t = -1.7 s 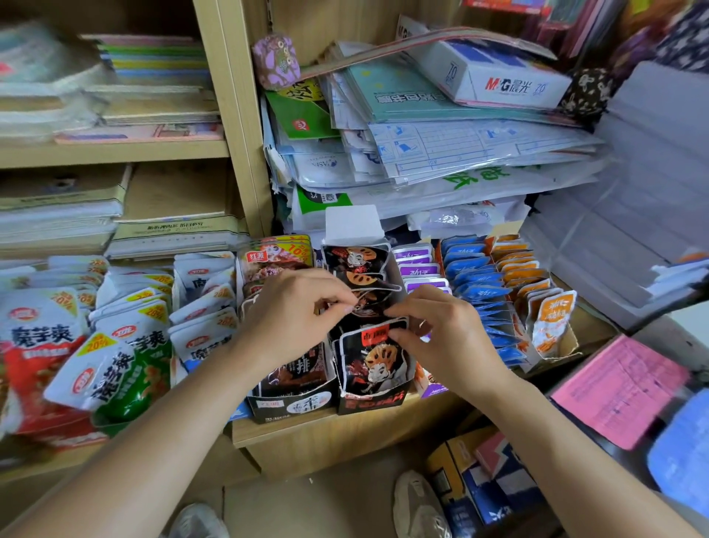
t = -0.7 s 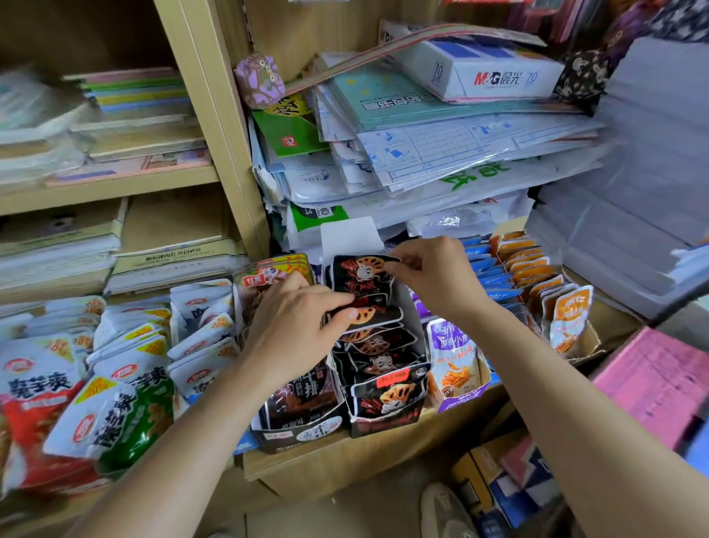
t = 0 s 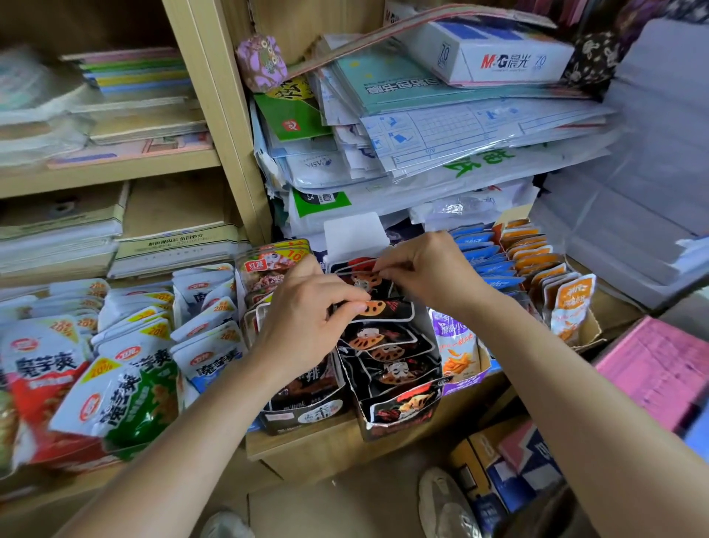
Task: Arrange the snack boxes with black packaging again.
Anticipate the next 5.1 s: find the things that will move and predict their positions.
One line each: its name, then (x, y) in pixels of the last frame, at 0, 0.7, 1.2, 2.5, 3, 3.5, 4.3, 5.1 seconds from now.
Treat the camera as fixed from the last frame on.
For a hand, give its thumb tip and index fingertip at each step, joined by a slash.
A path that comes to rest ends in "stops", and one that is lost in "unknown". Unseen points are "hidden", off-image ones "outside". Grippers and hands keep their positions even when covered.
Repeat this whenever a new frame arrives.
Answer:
black lotus-root snack packet: (403, 404) (403, 404) (403, 404) (399, 402) (394, 371) (394, 390) (381, 391) (381, 391)
black lotus-root snack packet: hidden hidden hidden hidden hidden hidden (387, 318) (386, 303)
left hand: (364, 300)/(370, 293) (356, 320)/(359, 301) (364, 307)/(365, 309) (359, 323)/(362, 335) (354, 309)/(352, 318) (350, 335)/(362, 294) (342, 301)/(353, 287) (357, 295)/(352, 294)
right hand: (386, 270)/(376, 264) (403, 306)/(395, 295) (422, 293)/(416, 282) (427, 397)/(422, 385) (413, 349)/(414, 311) (415, 376)/(410, 350) (433, 340)/(438, 323) (402, 300)/(392, 272)

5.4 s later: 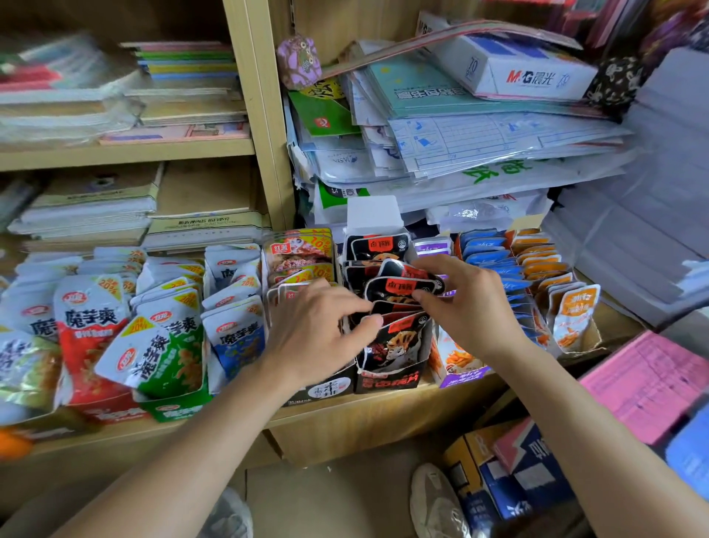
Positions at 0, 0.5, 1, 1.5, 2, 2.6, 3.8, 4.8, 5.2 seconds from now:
black lotus-root snack packet: (392, 342) (391, 368) (400, 360) stops
black lotus-root snack packet: (401, 293) (395, 300) (395, 292) (401, 291) (394, 320) (391, 329) hidden hidden hidden
left hand: (384, 314)/(380, 306) (376, 365)/(382, 352) (348, 337)/(366, 326) (371, 307)/(377, 306) (374, 346)/(388, 336) (371, 339)/(376, 309) (373, 310)/(386, 287) (391, 340)/(359, 270) (402, 344)/(392, 278)
right hand: (418, 289)/(414, 260) (414, 292)/(410, 266) (420, 280)/(427, 270) (423, 281)/(424, 262) (410, 322)/(405, 307) (412, 340)/(403, 310) (408, 321)/(401, 276) (405, 388)/(408, 287) (436, 357)/(419, 271)

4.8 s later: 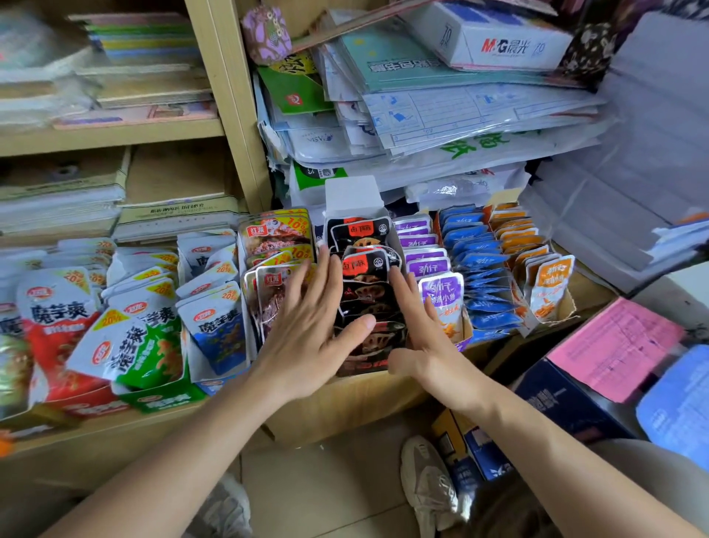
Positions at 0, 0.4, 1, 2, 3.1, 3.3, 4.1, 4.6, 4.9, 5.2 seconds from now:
black lotus-root snack packet: (363, 272) (363, 272) (363, 272) (355, 281) (365, 270) (365, 272) (353, 256) (356, 247) stops
left hand: (369, 318)/(336, 251) (381, 322)/(369, 257) (374, 318)/(376, 279) (367, 319)/(377, 302) (367, 309)/(389, 284) (364, 313)/(390, 295) (362, 300)/(382, 275) (363, 290)/(345, 257) (369, 285)/(338, 238) (368, 283)/(333, 230)
right hand: (385, 365)/(386, 266) (415, 333)/(397, 249) (403, 257)/(386, 250) (372, 264)/(374, 265) (392, 274)/(385, 257) (378, 280)/(373, 253) (379, 251)/(375, 246) (378, 261)/(371, 243) (378, 253)/(364, 230) (379, 256)/(369, 238)

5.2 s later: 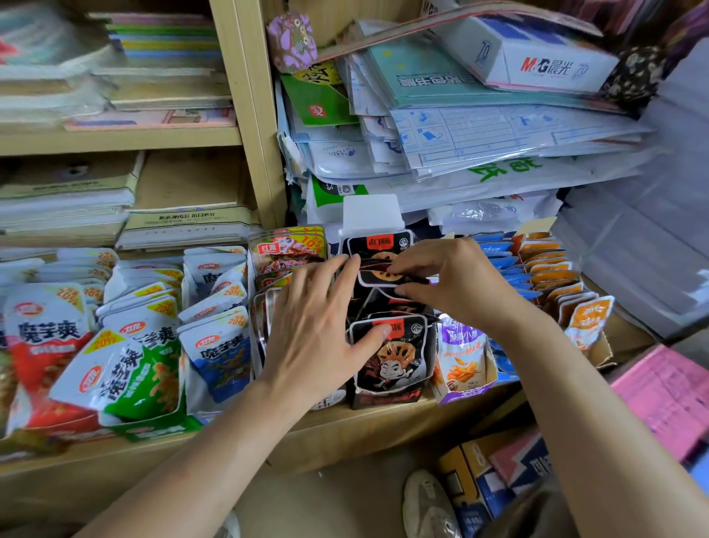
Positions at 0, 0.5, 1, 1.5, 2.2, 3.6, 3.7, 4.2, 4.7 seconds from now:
black lotus-root snack packet: (381, 275) (376, 279) (382, 282) (382, 282) (382, 282) (380, 275) (380, 275) (388, 278) (390, 286)
left hand: (388, 317)/(352, 254) (389, 329)/(360, 266) (368, 303)/(357, 289) (362, 299)/(357, 302) (367, 291)/(376, 277) (353, 260)/(361, 248) (357, 261)/(367, 243) (375, 259)/(381, 257) (401, 382)/(373, 288)
right hand: (400, 286)/(390, 266) (383, 281)/(386, 278) (408, 310)/(402, 298) (419, 310)/(410, 303) (395, 303)/(406, 279) (411, 264)/(407, 258) (407, 266)/(401, 262) (413, 272)/(412, 271) (424, 388)/(418, 289)

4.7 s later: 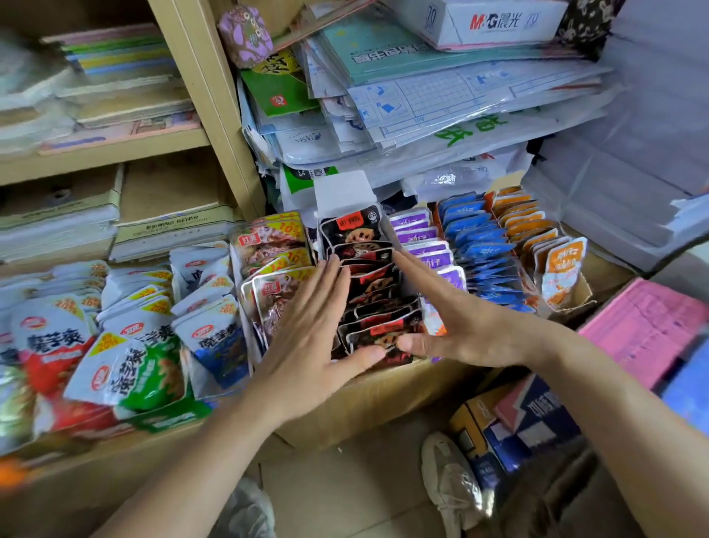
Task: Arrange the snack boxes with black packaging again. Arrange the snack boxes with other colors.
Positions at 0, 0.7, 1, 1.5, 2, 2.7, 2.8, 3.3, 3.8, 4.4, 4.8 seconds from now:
black lotus-root snack packet: (351, 227) (351, 227) (362, 224) (360, 235) (364, 234) (363, 226) (364, 228) (364, 233) (350, 226) stops
brown vegetarian steak snack packet: (280, 302) (280, 302) (280, 302) (280, 302) (280, 302) (280, 302) (280, 302) (280, 302) (280, 302) (280, 302) (275, 329)
left hand: (382, 342)/(348, 260) (367, 279)/(351, 219) (362, 224)/(367, 200) (359, 235)/(372, 217) (368, 250)/(367, 242) (360, 237)/(357, 239) (358, 236)/(357, 239) (360, 235)/(370, 214) (281, 341)/(285, 305) (218, 362)/(215, 312) (198, 371)/(197, 327)
right hand: (402, 343)/(392, 255) (385, 310)/(409, 233) (382, 341)/(416, 260) (390, 341)/(416, 262) (391, 335)/(411, 265) (376, 332)/(391, 255) (362, 341)/(377, 255) (363, 329)/(374, 252) (322, 287)/(338, 233) (313, 301)/(329, 252) (268, 295)/(252, 262)

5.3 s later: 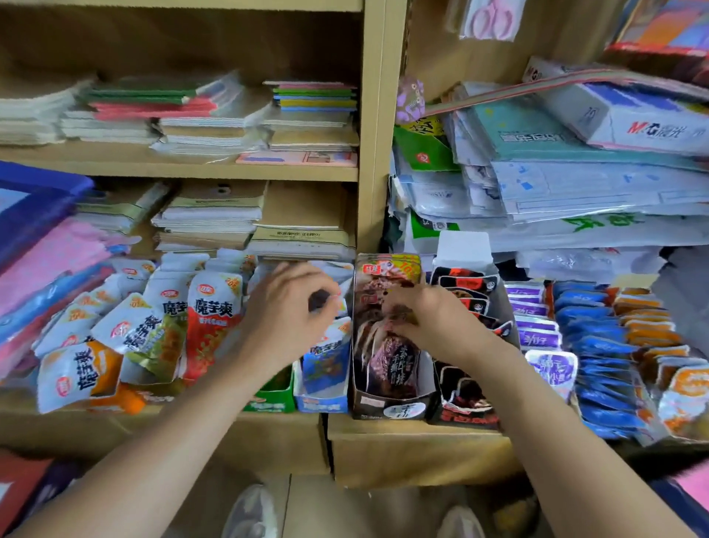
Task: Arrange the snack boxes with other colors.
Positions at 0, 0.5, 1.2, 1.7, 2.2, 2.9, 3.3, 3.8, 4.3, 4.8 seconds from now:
brown vegetarian steak snack packet: (390, 359) (388, 370) (393, 326) (389, 337) (389, 331) (388, 331) (386, 337) (386, 344) stops
left hand: (334, 298)/(337, 295) (383, 298)/(386, 279) (368, 263)/(376, 255) (375, 316)/(368, 252) (377, 296)/(381, 261) (375, 285)/(372, 265) (369, 285)/(373, 240) (361, 265)/(362, 234) (315, 353)/(320, 344) (311, 372)/(314, 369)
right hand: (392, 326)/(387, 317) (410, 357)/(404, 348) (412, 288)/(410, 291) (399, 300)/(398, 293) (398, 297)/(424, 274) (383, 360)/(387, 335) (393, 324)/(391, 279) (394, 297)/(399, 248) (361, 324)/(336, 303) (344, 288)/(342, 289)

